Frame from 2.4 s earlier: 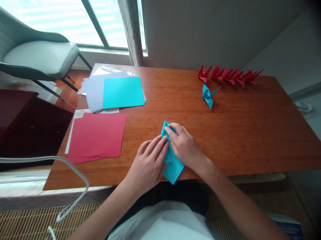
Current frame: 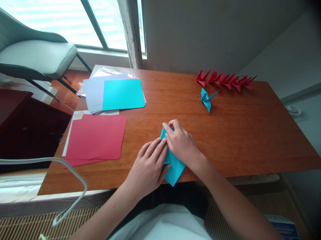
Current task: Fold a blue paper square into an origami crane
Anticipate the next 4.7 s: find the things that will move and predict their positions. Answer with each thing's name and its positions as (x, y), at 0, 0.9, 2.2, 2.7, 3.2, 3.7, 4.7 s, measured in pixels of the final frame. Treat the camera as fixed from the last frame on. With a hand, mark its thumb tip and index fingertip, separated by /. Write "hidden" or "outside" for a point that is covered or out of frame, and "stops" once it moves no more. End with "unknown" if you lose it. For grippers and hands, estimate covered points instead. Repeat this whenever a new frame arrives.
left hand: (169, 164)/(170, 145) (169, 164)/(170, 146) (168, 165)/(169, 147) (169, 164)/(169, 146) (168, 165)/(169, 147) (153, 151)/(157, 136) (162, 163)/(167, 155)
right hand: (168, 135)/(163, 124) (170, 126)/(167, 118) (163, 128)/(163, 118) (165, 114)/(164, 109) (163, 121)/(162, 116) (168, 113)/(168, 110) (162, 142)/(160, 127)

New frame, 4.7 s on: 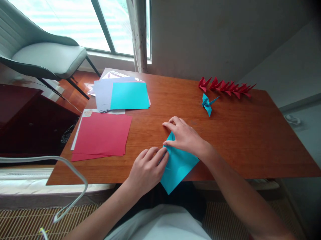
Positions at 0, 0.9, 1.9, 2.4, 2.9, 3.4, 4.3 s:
creased blue origami paper: (176, 161) (166, 158) (169, 160) (172, 155) (173, 155) (170, 151) (172, 141)
left hand: (164, 161)/(169, 154) (153, 147)/(156, 142) (153, 140)/(155, 137) (160, 153)/(162, 147) (159, 151)/(159, 152) (152, 147)/(151, 149) (145, 151)/(144, 135)
right hand: (165, 142)/(163, 128) (180, 129)/(176, 126) (178, 143)/(182, 129) (183, 140)/(187, 125) (184, 141)/(183, 135) (187, 140)/(185, 139) (188, 142)/(188, 138)

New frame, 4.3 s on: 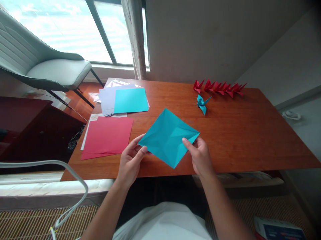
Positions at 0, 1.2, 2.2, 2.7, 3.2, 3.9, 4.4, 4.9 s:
left hand: (145, 147)/(144, 134) (155, 157)/(152, 136) (159, 159)/(154, 135) (157, 156)/(153, 135) (158, 156)/(153, 135) (157, 155)/(153, 135) (157, 157)/(155, 135) (158, 158)/(155, 134)
right hand: (183, 138)/(184, 134) (174, 145)/(179, 148) (173, 143)/(177, 147) (171, 145)/(175, 147) (168, 147)/(172, 145) (171, 148)/(171, 148) (172, 146)/(174, 153) (171, 148)/(172, 155)

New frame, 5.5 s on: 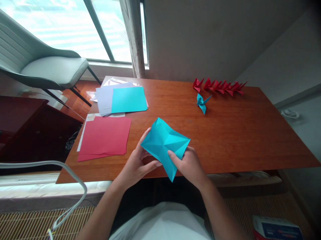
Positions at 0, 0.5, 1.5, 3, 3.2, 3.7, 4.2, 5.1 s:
left hand: (161, 160)/(148, 128) (161, 161)/(154, 132) stops
right hand: (169, 151)/(170, 158) (168, 152)/(173, 160) (167, 153)/(168, 158) (173, 161)/(170, 154) (174, 157)/(173, 159) (171, 152)/(178, 159) (178, 158)/(177, 153) (179, 160)/(173, 152)

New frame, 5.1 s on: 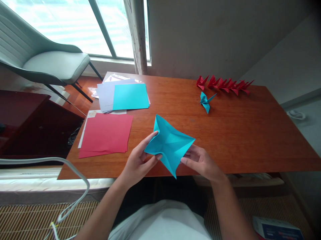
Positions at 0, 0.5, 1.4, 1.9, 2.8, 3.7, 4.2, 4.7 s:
left hand: (160, 156)/(157, 133) (161, 156)/(157, 133) (162, 156)/(159, 133) (160, 154)/(154, 131) (162, 154)/(157, 132) (163, 155)/(158, 133) (162, 157)/(158, 133) (164, 159)/(163, 136)
right hand: (181, 160)/(175, 151) (180, 157)/(176, 148) (179, 150)/(183, 133) (180, 153)/(179, 156) (178, 152)/(177, 154) (178, 150)/(179, 151) (178, 150)/(181, 142) (177, 156)/(177, 138)

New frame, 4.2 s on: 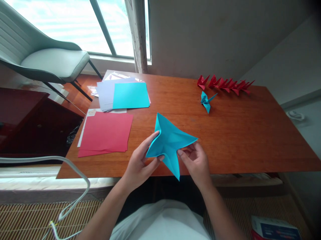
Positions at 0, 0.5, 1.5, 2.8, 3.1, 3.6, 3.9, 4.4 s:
creased blue origami paper: (169, 143) (170, 146) (171, 151) (170, 151) (171, 151) (171, 152) (172, 154) (172, 159)
left hand: (163, 157)/(158, 133) (164, 159)/(163, 136) (166, 162)/(167, 142) (163, 158)/(168, 142) (163, 157)/(169, 143) (164, 158)/(168, 145) (165, 159)/(167, 148) (164, 161)/(162, 150)
right hand: (178, 150)/(181, 141) (178, 155)/(178, 137) (176, 161)/(175, 144) (175, 158)/(172, 142) (175, 158)/(173, 142) (174, 159)/(174, 146) (175, 160)/(175, 143) (174, 161)/(178, 145)

